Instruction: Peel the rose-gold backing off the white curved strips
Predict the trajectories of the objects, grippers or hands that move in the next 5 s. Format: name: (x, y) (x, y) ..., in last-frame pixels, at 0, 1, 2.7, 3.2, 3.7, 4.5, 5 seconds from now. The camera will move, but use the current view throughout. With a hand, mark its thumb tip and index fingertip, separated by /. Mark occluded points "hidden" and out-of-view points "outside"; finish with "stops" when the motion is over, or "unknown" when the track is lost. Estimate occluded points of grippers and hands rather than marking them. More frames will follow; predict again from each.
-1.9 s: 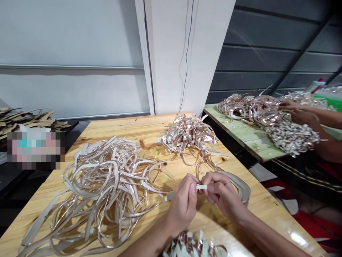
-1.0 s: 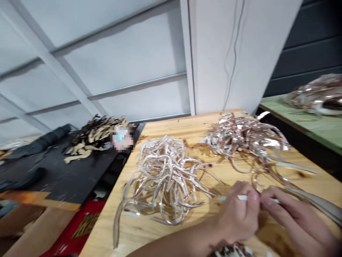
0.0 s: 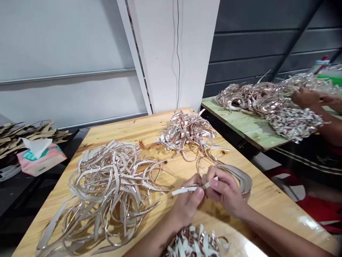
white curved strip with rose-gold side: (191, 188) (177, 188) (187, 186) (187, 184) (186, 185) (175, 179) (171, 174)
peeled rose-gold backing ribbon: (210, 183) (206, 163) (219, 184) (215, 169) (216, 160) (207, 180) (209, 202)
left hand: (200, 184)/(205, 195) (182, 177)/(193, 185) (200, 182)/(204, 191) unknown
right hand: (210, 178)/(214, 189) (225, 155)/(219, 164) (205, 181)/(211, 194) (211, 169)/(220, 180) (220, 155)/(229, 165) (198, 178)/(191, 167) (196, 201)/(188, 197)

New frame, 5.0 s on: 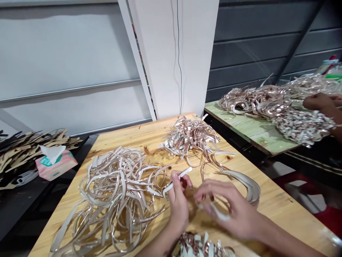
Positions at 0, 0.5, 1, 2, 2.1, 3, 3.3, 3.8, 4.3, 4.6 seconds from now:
white curved strip with rose-gold side: (175, 180) (181, 180) (182, 181) (186, 181) (181, 180) (182, 182) (177, 179) (180, 179) stops
left hand: (176, 175)/(188, 182) (177, 175)/(188, 182) (188, 179)/(195, 187) (199, 175)/(194, 183) (198, 174)/(192, 182) (203, 173)/(196, 180) (200, 173)/(195, 175) (201, 172)/(198, 177) stops
right hand: (201, 208)/(192, 203) outside/(182, 219) (206, 182)/(200, 182) (199, 181)/(194, 183) (199, 182)/(193, 181) (197, 185)/(198, 180) (199, 180)/(195, 179) (197, 182)/(197, 180) (198, 180)/(194, 181) (200, 181)/(194, 180)

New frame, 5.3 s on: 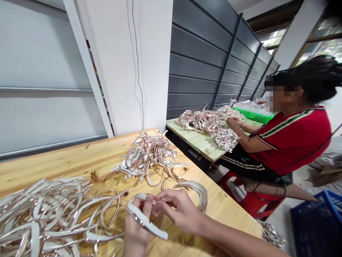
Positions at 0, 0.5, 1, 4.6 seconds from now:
white curved strip with rose-gold side: (135, 212) (156, 213) (160, 217) hidden
bundle of white curved strips: (200, 190) (200, 190) (200, 190) (186, 197)
left hand: (154, 195)/(153, 200) (151, 203)/(154, 209) (155, 207)/(159, 213) (137, 246)/(138, 252)
right hand: (154, 205)/(151, 206) (156, 212)/(152, 211) (154, 208)/(159, 213) (187, 223)/(187, 220)

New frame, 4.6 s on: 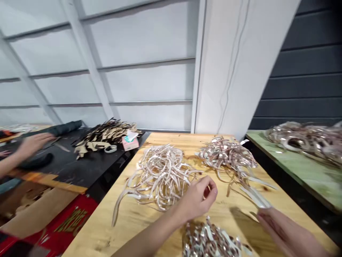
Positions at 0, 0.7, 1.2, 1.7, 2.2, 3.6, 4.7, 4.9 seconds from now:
bundle of white curved strips: (261, 202) (266, 211) (265, 210) (267, 209) (275, 212) stops
white curved strip with rose-gold side: hidden hidden hidden (249, 206) (252, 194) (205, 188) (207, 190) (204, 189)
left hand: (216, 191)/(216, 194) (239, 198)/(240, 204) (244, 208)/(249, 215) (238, 196)/(243, 206) (239, 194)/(242, 201) (217, 183)/(215, 192) (221, 184)/(218, 194) (220, 184)/(218, 194)
right hand: (257, 220)/(257, 220) (257, 201)/(260, 202) (259, 198)/(260, 204) (257, 189)/(259, 194) (251, 168)/(249, 169) (217, 186)/(215, 192) (219, 185)/(220, 192) (219, 184)/(220, 190)

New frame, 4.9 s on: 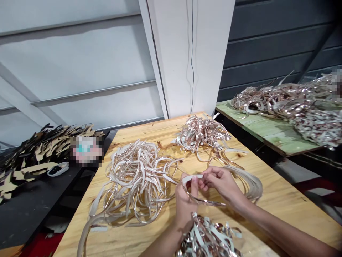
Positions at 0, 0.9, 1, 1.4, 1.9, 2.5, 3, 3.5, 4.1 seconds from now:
white curved strip with rose-gold side: (185, 186) (191, 189) (187, 188) (185, 170) (184, 182) (185, 181) (188, 179) stops
left hand: (201, 176)/(201, 185) (197, 178)/(201, 184) (197, 177)/(199, 183) (198, 178)/(196, 191) (201, 184)/(204, 189) (200, 182)/(203, 191) (191, 178)/(199, 184) (195, 182)/(203, 187) (188, 178)/(197, 189)
right hand: (200, 174)/(202, 179) (200, 179)/(204, 185) (201, 180)/(205, 185) (204, 185)/(207, 189) (203, 187)/(207, 192) (205, 185)/(208, 189) (215, 175)/(217, 178) (202, 180)/(206, 191) (208, 177)/(215, 188)

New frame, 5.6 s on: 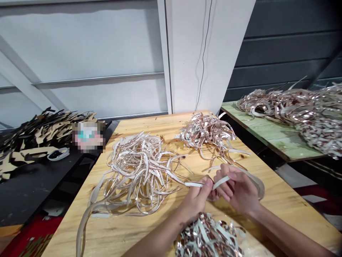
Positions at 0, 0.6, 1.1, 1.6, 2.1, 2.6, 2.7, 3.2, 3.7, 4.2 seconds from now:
white curved strip with rose-gold side: (197, 185) (200, 182) (193, 178) (190, 184) (190, 188) (183, 180) (183, 182) (183, 178) (180, 179) (210, 169)
peeled rose-gold backing ribbon: (221, 181) (224, 169) (221, 161) (207, 171) (211, 171) (226, 198) (215, 225) hidden hidden hidden
left hand: (212, 180)/(215, 194) (214, 177)/(222, 191) (198, 170)/(204, 178) (196, 174)/(204, 179) (202, 171)/(206, 185) (186, 169)/(198, 173) (186, 168)/(198, 174) (185, 168)/(195, 175) (183, 171)/(193, 176) (199, 173)/(200, 178)
right hand: (227, 174)/(233, 187) (231, 159)/(239, 167) (244, 150)/(248, 156) (206, 170)/(209, 181) (208, 170)/(214, 184) (225, 192)/(230, 210) (224, 225)/(236, 235) (203, 205)/(218, 219) (206, 176)/(207, 174) (206, 184)/(209, 195)

